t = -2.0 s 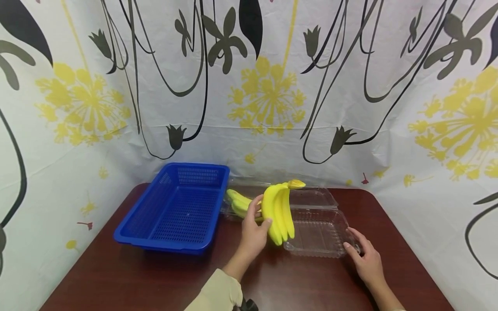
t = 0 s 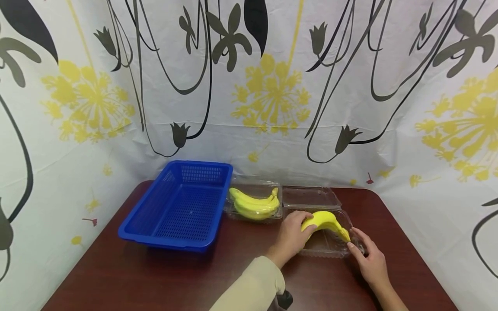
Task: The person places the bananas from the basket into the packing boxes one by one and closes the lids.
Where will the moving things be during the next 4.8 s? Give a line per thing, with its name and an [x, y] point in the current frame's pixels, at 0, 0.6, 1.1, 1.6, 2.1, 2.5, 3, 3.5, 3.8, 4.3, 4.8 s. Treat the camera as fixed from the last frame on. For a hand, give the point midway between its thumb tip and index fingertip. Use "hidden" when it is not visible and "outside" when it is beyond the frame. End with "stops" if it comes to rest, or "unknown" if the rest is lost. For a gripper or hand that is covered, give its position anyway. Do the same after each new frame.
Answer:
left hand: [319, 221] [318, 225] [305, 225] [293, 227] [293, 228] [294, 231] [297, 232] [296, 233] stops
right hand: [355, 235] [356, 235] [356, 235] [356, 235] [356, 234] [362, 232] [364, 207] [359, 202] [358, 204] [360, 207] [362, 208]

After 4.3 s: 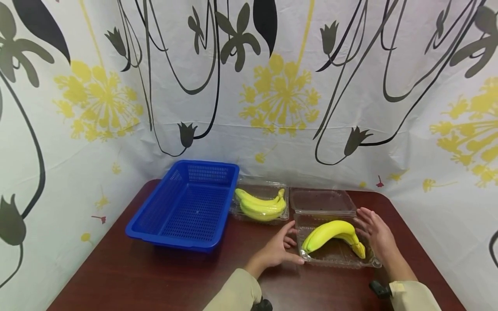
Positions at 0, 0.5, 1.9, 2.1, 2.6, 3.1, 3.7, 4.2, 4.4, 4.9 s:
right hand: [370, 211] [372, 212] [370, 211] [369, 211] [367, 213] [370, 213] [375, 214] [377, 215] [374, 217] [371, 223]

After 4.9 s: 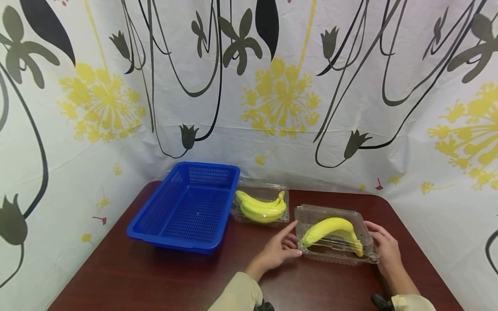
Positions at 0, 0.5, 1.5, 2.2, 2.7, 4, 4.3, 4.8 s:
yellow banana bunch: [332, 227] [330, 226] [327, 222] [327, 222] [327, 222] [326, 220] stops
clear plastic clamshell box: [334, 234] [330, 232] [326, 229] [326, 229] stops
right hand: [371, 225] [370, 235] [368, 233] [368, 235] [372, 236] [370, 236] [366, 240] [365, 238]

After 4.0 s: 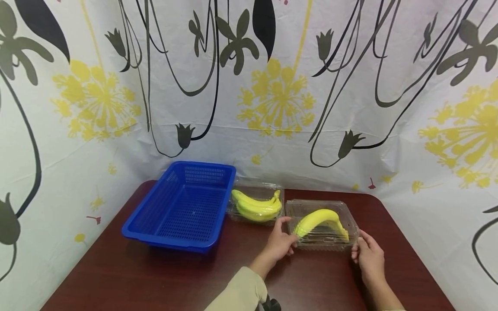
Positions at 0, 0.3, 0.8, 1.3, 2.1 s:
left hand: [300, 228] [298, 228] [295, 231] [298, 239] [298, 236]

